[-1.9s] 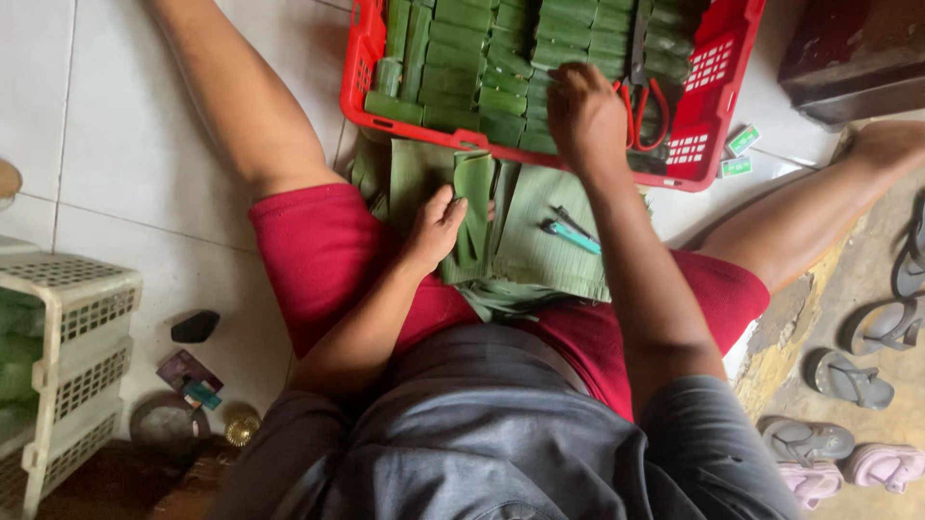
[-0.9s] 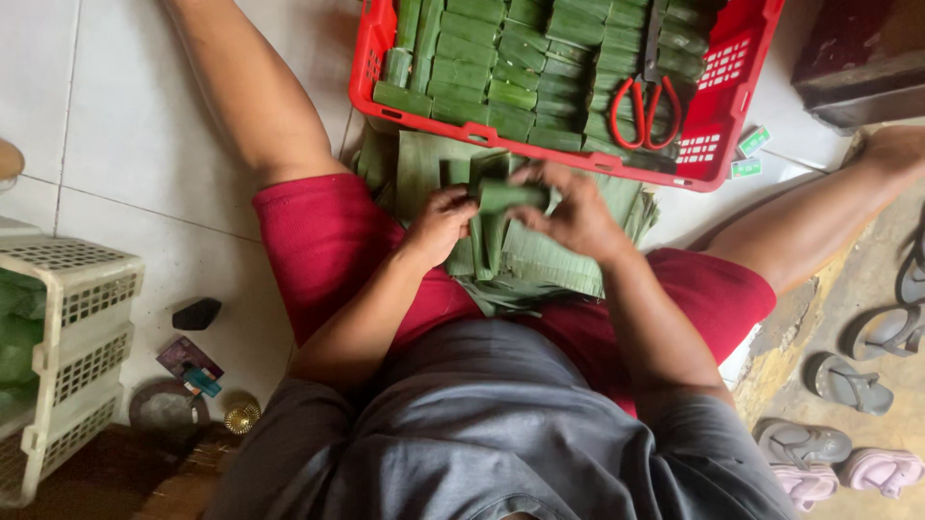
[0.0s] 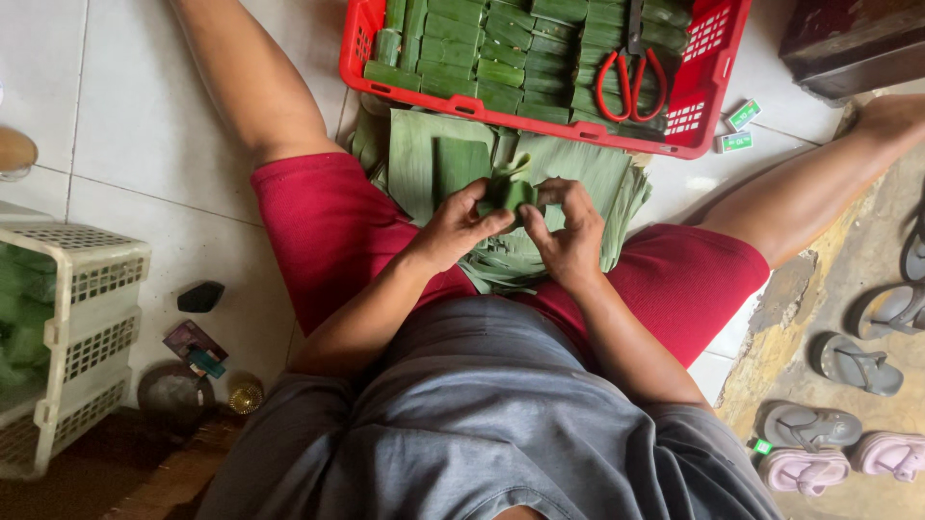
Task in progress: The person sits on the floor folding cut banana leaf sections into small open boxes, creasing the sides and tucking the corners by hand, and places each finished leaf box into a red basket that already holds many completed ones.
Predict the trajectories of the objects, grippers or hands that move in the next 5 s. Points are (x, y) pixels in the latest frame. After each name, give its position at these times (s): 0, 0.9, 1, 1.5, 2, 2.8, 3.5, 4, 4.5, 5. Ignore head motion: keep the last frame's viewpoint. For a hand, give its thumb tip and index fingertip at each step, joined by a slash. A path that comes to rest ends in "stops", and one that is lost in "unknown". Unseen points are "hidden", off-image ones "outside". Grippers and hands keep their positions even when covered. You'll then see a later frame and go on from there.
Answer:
folded dark green leaf strip: (509, 188) (487, 230) (488, 234) (555, 182) (547, 187) hidden hidden hidden hidden hidden
banana leaf wrapper: (575, 166) (575, 166) (575, 166) (536, 197) (526, 175) (490, 210) (505, 217) (496, 252) (486, 261) (486, 265)
left hand: (507, 215)/(514, 199) (489, 237)/(489, 222) (495, 241)/(488, 229) (522, 165)/(508, 166) (503, 176)/(519, 161) (493, 222)/(496, 201) (501, 223)/(499, 191) (502, 209)/(504, 206) (494, 220)/(497, 213) (486, 217)/(495, 217)
right hand: (523, 207)/(541, 196) (493, 255)/(501, 214) (503, 259)/(507, 227) (560, 186)/(565, 174) (563, 188)/(566, 177) (534, 215)/(533, 194) (516, 232)/(522, 209) (515, 214)/(512, 204) (518, 222)/(516, 210) (512, 231)/(512, 222)

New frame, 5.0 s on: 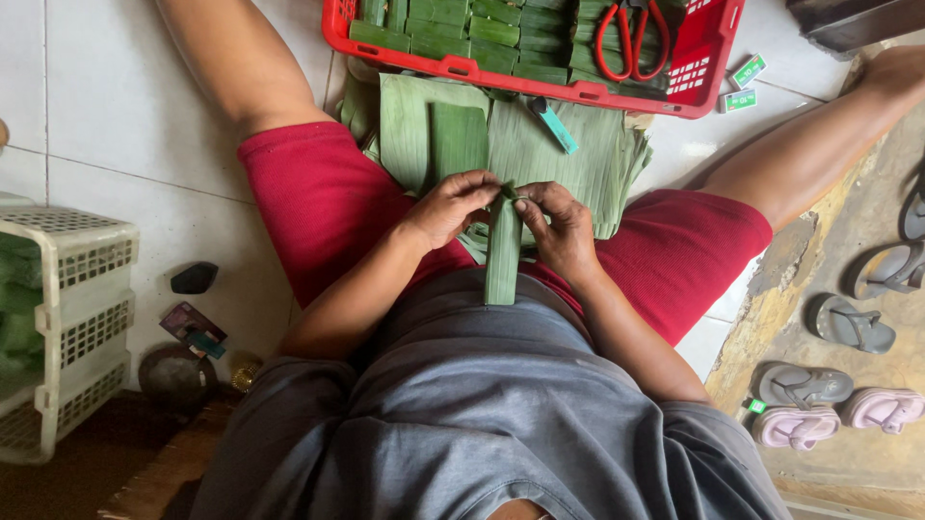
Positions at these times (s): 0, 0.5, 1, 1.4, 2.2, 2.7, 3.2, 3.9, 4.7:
turquoise stapler: (554, 126) (554, 126) (544, 116) (532, 157) (518, 233) (512, 237) (535, 204) (536, 246) (533, 249)
banana leaf wrapper: (503, 246) (501, 247) (476, 219) (465, 221) (459, 252) (460, 255) (465, 248) (498, 206) (489, 266)
left hand: (491, 192)/(500, 192) (508, 195)/(503, 195) (468, 163)/(487, 178) (471, 165)/(480, 179) (493, 204)/(490, 200) (500, 214)/(495, 213) (488, 201)/(491, 215) (503, 219)/(491, 170) (486, 236)/(497, 232)
right hand: (519, 206)/(519, 196) (521, 195)/(524, 191) (546, 131)/(558, 111) (535, 175)/(540, 136) (498, 248)/(514, 201) (499, 250)/(515, 217) (524, 215)/(527, 178) (517, 245)/(519, 232) (508, 236)/(507, 229)

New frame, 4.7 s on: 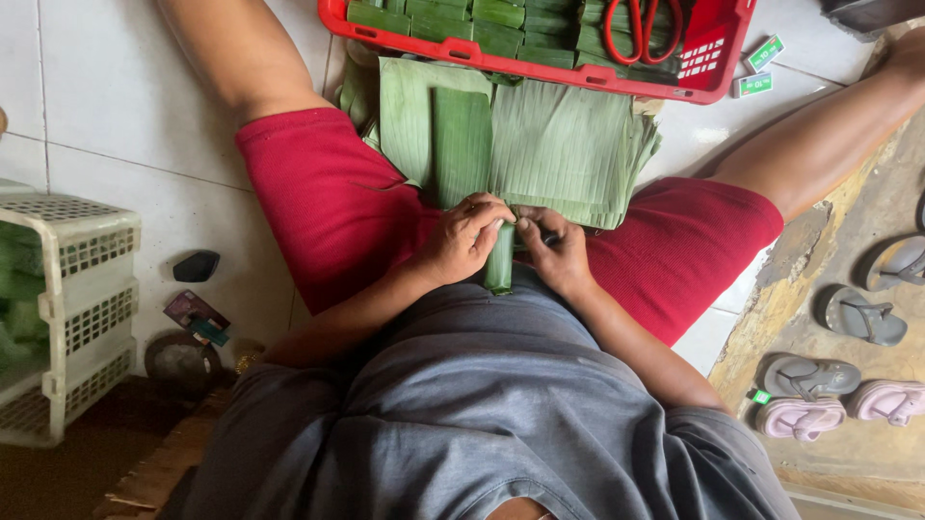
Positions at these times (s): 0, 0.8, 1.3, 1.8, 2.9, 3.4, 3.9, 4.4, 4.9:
turquoise stapler: (548, 235) (544, 227) (527, 252) (508, 234) (535, 193) (553, 193) (546, 190) (557, 149) hidden
banana leaf wrapper: (500, 253) (502, 255) (485, 239) (475, 249) hidden hidden hidden hidden hidden
folded dark green leaf strip: (461, 144) (461, 144) (461, 144) (461, 144) (461, 144) (471, 152) (508, 158) (495, 158) (493, 130)
left hand: (498, 222)/(510, 217) (508, 219)/(498, 215) (493, 193)/(500, 201) (490, 209)/(489, 209) outside (452, 144)/(435, 143) (484, 168)/(486, 145) (490, 158)/(480, 172) (495, 150)/(500, 155)
right hand: (520, 222)/(519, 214) (518, 215)/(518, 211) (521, 217)/(513, 205) (489, 254)/(504, 203) (513, 192)/(527, 173) (533, 184)/(540, 176) (523, 178)/(539, 158) (536, 138)/(539, 104) outside

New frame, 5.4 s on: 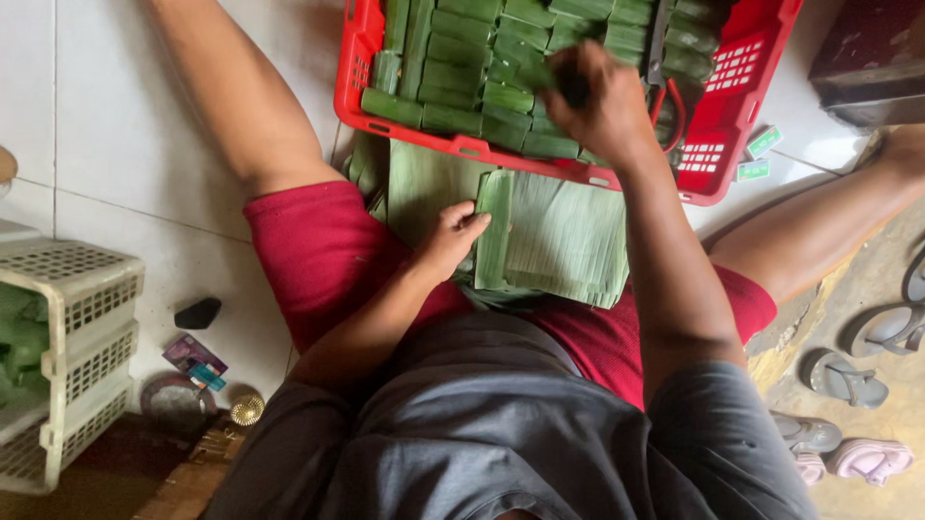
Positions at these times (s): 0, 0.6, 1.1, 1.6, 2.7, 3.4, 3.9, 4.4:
turquoise stapler: hidden hidden hidden hidden hidden hidden (562, 264) (539, 297)
folded dark green leaf strip: (493, 228) (506, 258) (528, 269) (508, 280) (532, 225) (540, 235) hidden hidden
small leaf-wrapped roll: (569, 81) (510, 264) (544, 265) hidden hidden hidden hidden hidden
banana leaf wrapper: (567, 237) (567, 237) (567, 237) (567, 237) (567, 237) (529, 265) (532, 286) (514, 277)
left hand: (491, 217)/(499, 219) (503, 250)/(512, 243) (511, 283)/(523, 269) (492, 262)/(499, 266) (492, 207)/(486, 191) (500, 235)/(485, 236) (532, 272)/(534, 244) (516, 267)/(515, 245)
right hand: (544, 94)/(561, 63) (535, 265)/(539, 252) (534, 278)/(549, 271) (513, 315)/(513, 301) (539, 227)/(541, 214) (542, 241)/(547, 224) (532, 262)/(530, 243) (526, 292)/(530, 257)

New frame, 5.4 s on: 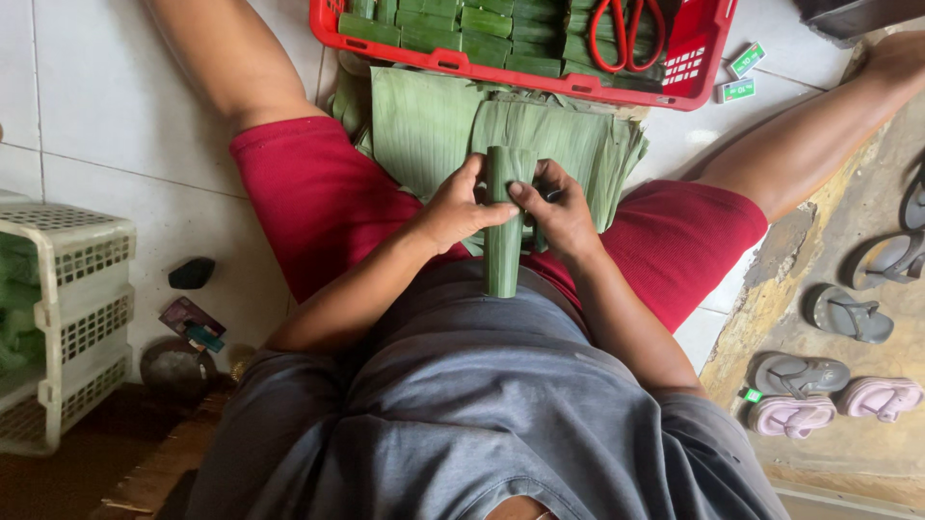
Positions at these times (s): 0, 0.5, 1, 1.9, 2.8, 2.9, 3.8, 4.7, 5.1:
turquoise stapler: (545, 202) (539, 226) (534, 219) (553, 206) (526, 233) (523, 232) (551, 208) (562, 219) (548, 239)
banana leaf wrapper: (503, 221) (501, 237) (498, 253) (502, 243) (473, 249) (473, 249) (477, 239) (502, 245) (492, 259)
left hand: (511, 211)/(507, 167) (498, 181)/(512, 178) (501, 189)/(510, 181) (511, 197)/(503, 194) (506, 206)/(498, 206) (508, 210)/(501, 208) (495, 202)/(516, 199) (512, 214)/(511, 210) (493, 231)/(502, 226)
right hand: (516, 188)/(519, 180) (528, 179)/(527, 184) (514, 209)/(521, 178) (525, 195)/(529, 190) (504, 252)/(521, 200) (502, 254)/(518, 202) (522, 210)/(535, 171) (532, 216)/(539, 205) (517, 227)/(517, 220)

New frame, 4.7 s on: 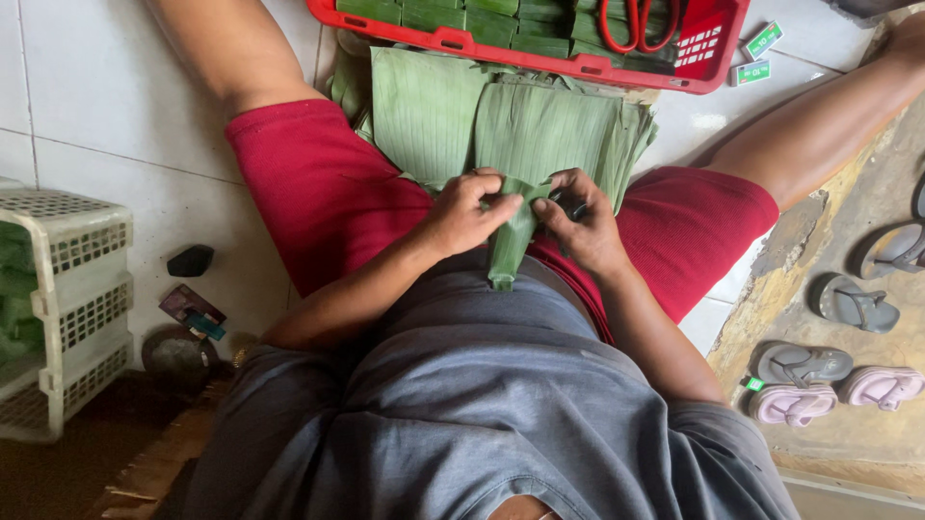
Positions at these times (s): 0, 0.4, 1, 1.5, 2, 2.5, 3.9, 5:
turquoise stapler: (569, 205) (554, 225) (548, 238) (551, 229) (538, 244) (513, 227) (539, 203) (485, 147)
banana leaf wrapper: (510, 234) (500, 250) (501, 254) (502, 255) (493, 236) (480, 234) hidden hidden
left hand: (518, 199)/(516, 195) (499, 217)/(508, 212) (507, 238)/(497, 206) (514, 221)/(503, 219) (501, 188)/(511, 200) (495, 195)/(492, 198) (206, 139)/(179, 108) (450, 128)/(433, 116)
right hand: (539, 201)/(546, 190) (523, 213)/(522, 205) (517, 229)/(516, 223) (522, 219)/(525, 219) (536, 202)/(531, 204) (494, 245)/(511, 193) (522, 201)/(530, 178) (456, 144)/(461, 145)

